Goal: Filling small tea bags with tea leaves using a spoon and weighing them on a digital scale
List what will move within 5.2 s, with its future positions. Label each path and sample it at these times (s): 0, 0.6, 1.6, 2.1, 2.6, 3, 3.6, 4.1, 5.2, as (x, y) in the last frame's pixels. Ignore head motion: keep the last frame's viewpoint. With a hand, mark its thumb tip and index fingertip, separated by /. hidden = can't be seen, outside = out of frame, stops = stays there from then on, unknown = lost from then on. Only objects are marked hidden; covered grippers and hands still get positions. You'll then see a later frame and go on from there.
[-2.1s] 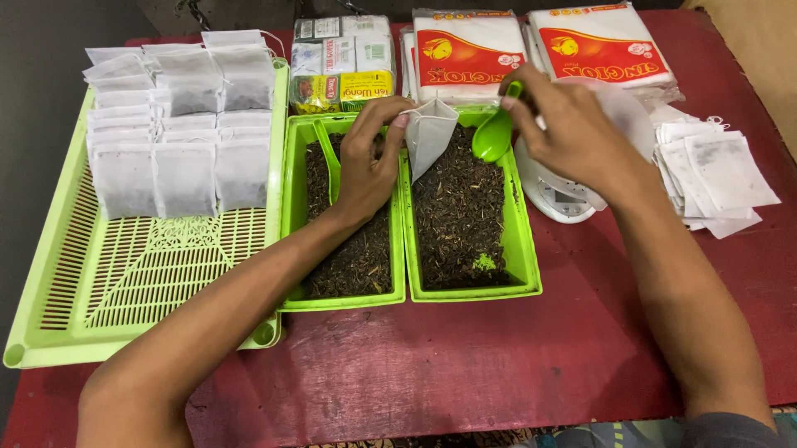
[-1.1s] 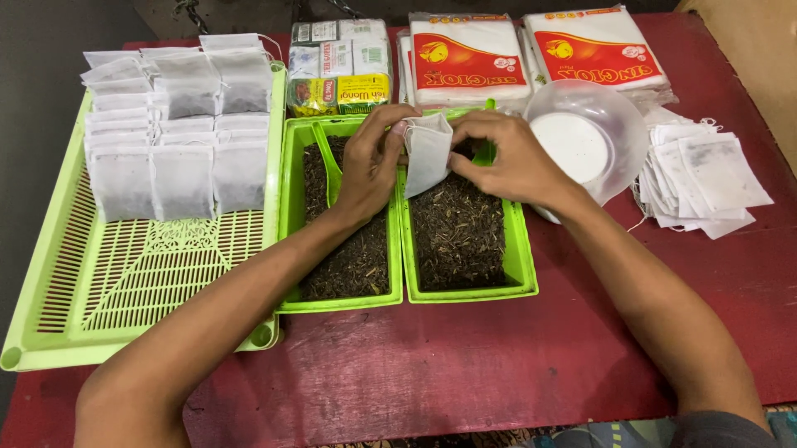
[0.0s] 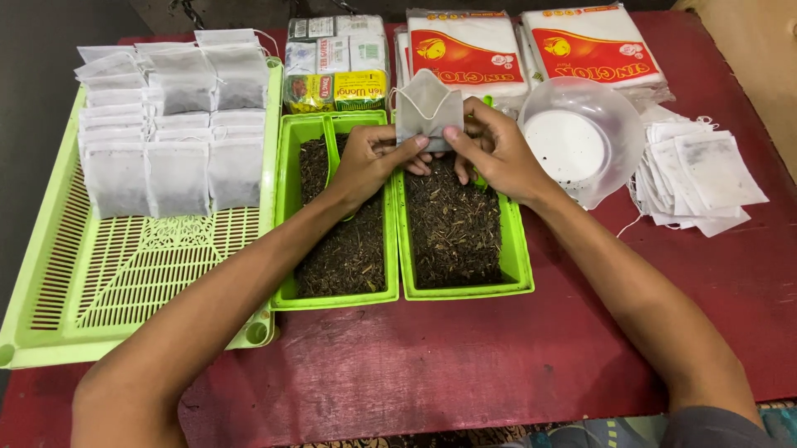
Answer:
white drawstring tea bag: (428, 113) (432, 114) (433, 117) (431, 137) (433, 120) (435, 134) (432, 121) (431, 106) (606, 107)
left hand: (427, 142)/(431, 144) (422, 134)/(423, 122) (428, 140)/(428, 123) (423, 143)/(426, 124) (427, 142)/(428, 127) (424, 148)/(422, 124) (424, 138)/(423, 118) (426, 136)/(424, 128) (592, 124)/(586, 118)
right hand: (449, 134)/(440, 121) (455, 127)/(444, 127) (455, 132)/(454, 128) (454, 138)/(443, 129) (447, 137)/(447, 131) (450, 143)/(450, 122) (461, 134)/(451, 120) (445, 139)/(457, 128) (658, 78)/(660, 111)

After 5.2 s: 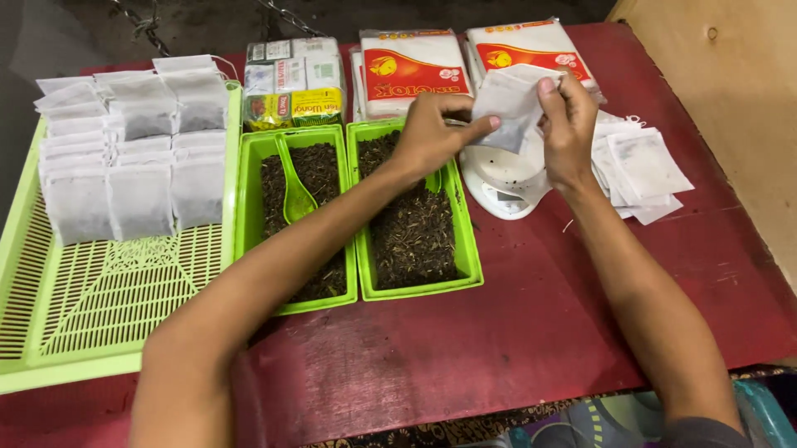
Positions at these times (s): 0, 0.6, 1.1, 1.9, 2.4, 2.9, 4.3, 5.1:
white drawstring tea bag: (507, 108) (507, 109) (505, 119) (502, 122) (498, 127) (501, 132) (490, 130) (490, 130)
left hand: (497, 125)/(493, 119) (494, 122)/(490, 112) (481, 125)/(479, 122) (485, 139)/(479, 133) (477, 134)/(469, 137) (481, 140)/(471, 132) (468, 133)/(469, 100) (457, 133)/(469, 111)
right hand: (543, 81)/(551, 110) (514, 111)/(514, 103) (516, 117)/(522, 124) (511, 134)/(513, 133) (509, 128)/(522, 141) (512, 131)/(530, 147) (536, 163)/(522, 107) (515, 197)/(510, 174)

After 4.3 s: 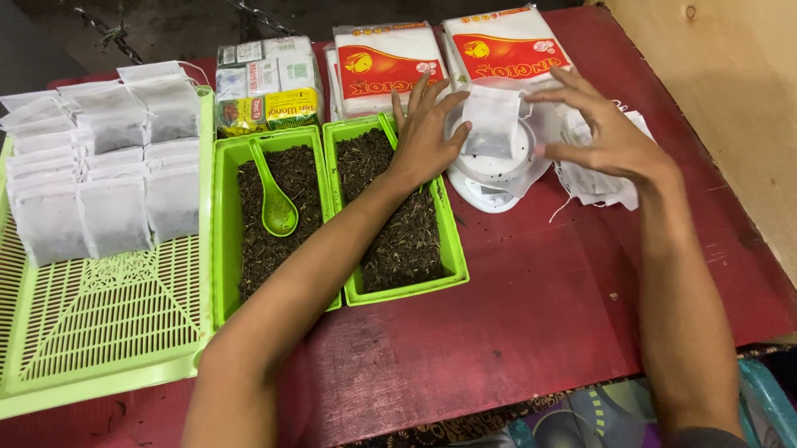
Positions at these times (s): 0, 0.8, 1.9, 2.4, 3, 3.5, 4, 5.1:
left hand: (469, 128)/(469, 94) (457, 129)/(469, 105) (481, 147)/(483, 139) (485, 145)/(487, 126) (483, 146)/(489, 127) (478, 149)/(490, 127) (479, 146)/(491, 127) (482, 150)/(486, 147)
right hand: (540, 156)/(524, 100) (519, 193)/(513, 169) (525, 142)/(512, 131) (527, 208)/(536, 92) (499, 200)/(521, 93) (497, 201)/(511, 100) (500, 201)/(499, 115) (515, 130)/(518, 114)

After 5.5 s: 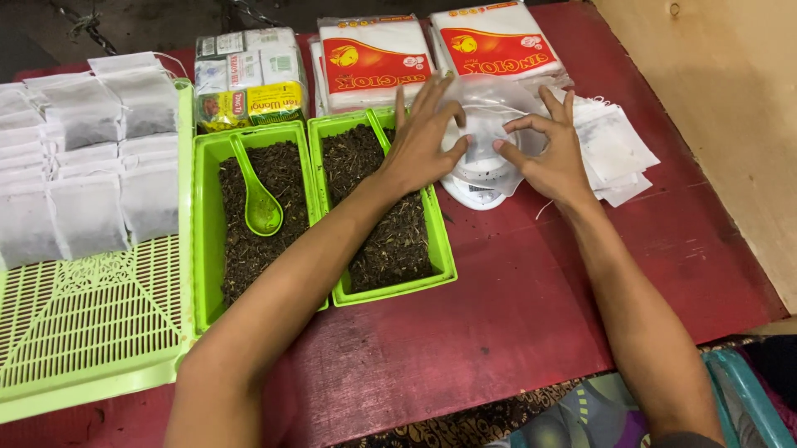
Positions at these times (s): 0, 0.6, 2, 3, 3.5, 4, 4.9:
white drawstring tea bag: (487, 132) (489, 125) (491, 130) (486, 146) (486, 147) (487, 149) (482, 156)
left hand: (470, 142)/(466, 127) (458, 137)/(466, 124) (470, 147)/(465, 134) (477, 154)/(477, 143) (477, 154)/(473, 147) (476, 153)/(475, 148) (461, 160)/(481, 141)
right hand: (497, 144)/(502, 130) (505, 132)/(523, 98) (509, 126)/(511, 126) (498, 151)/(495, 141) (490, 153)/(494, 143) (489, 155)/(494, 143) (486, 164)/(488, 136)

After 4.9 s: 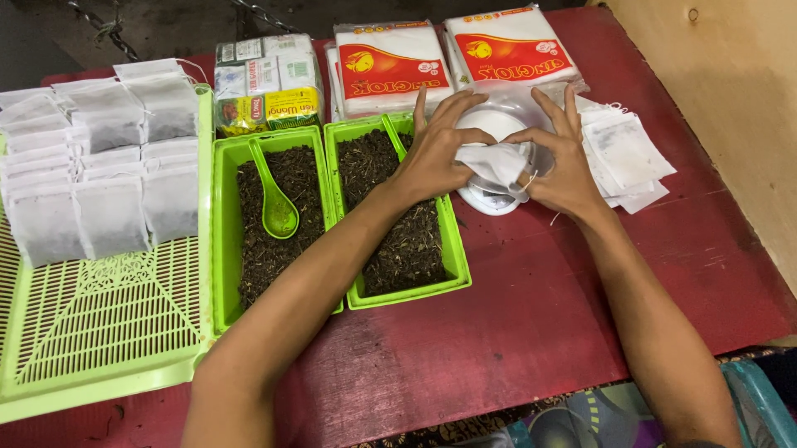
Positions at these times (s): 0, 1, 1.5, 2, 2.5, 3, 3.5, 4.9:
white drawstring tea bag: (496, 162) (501, 146) (496, 145) (502, 134) (508, 139) (508, 139) (509, 133) (495, 127)
left hand: (474, 166)/(495, 148) (495, 165)/(495, 143) (491, 162)/(489, 153) (492, 156)/(486, 131) (489, 152)/(483, 143) (490, 151)/(479, 150) (490, 140)/(478, 143) (472, 129)/(470, 95)
right hand: (500, 170)/(502, 143) (508, 149)/(517, 153) (497, 164)/(508, 152) (510, 145)/(516, 140) (521, 139)/(519, 143) (530, 131)/(535, 142) (533, 126)/(539, 137) (556, 155)/(527, 145)

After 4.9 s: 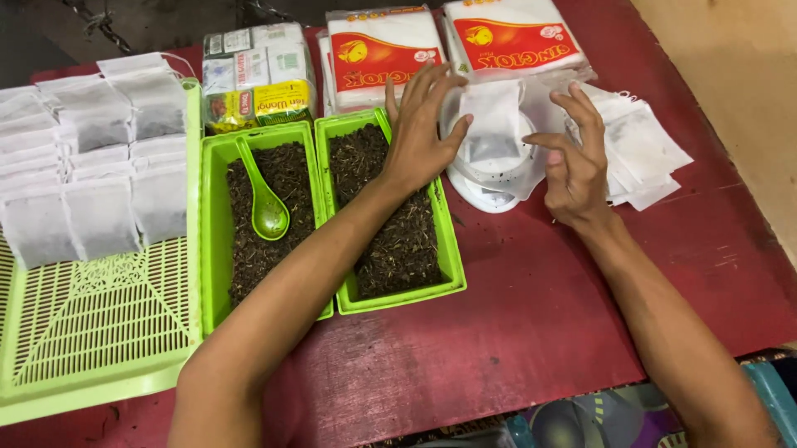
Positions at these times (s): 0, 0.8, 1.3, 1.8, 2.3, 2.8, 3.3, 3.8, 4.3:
left hand: (469, 121)/(467, 85) (483, 147)/(480, 148) (486, 147)/(482, 155) (486, 149)/(483, 151) (485, 145)/(483, 144) (483, 144)/(485, 137) (477, 126)/(485, 102) (475, 132)/(482, 109) (476, 134)/(481, 113)
right hand: (557, 150)/(527, 138) (535, 154)/(506, 144) (535, 152)/(505, 148) (533, 151)/(504, 148) (545, 146)/(513, 143) (549, 145)/(515, 139) stops

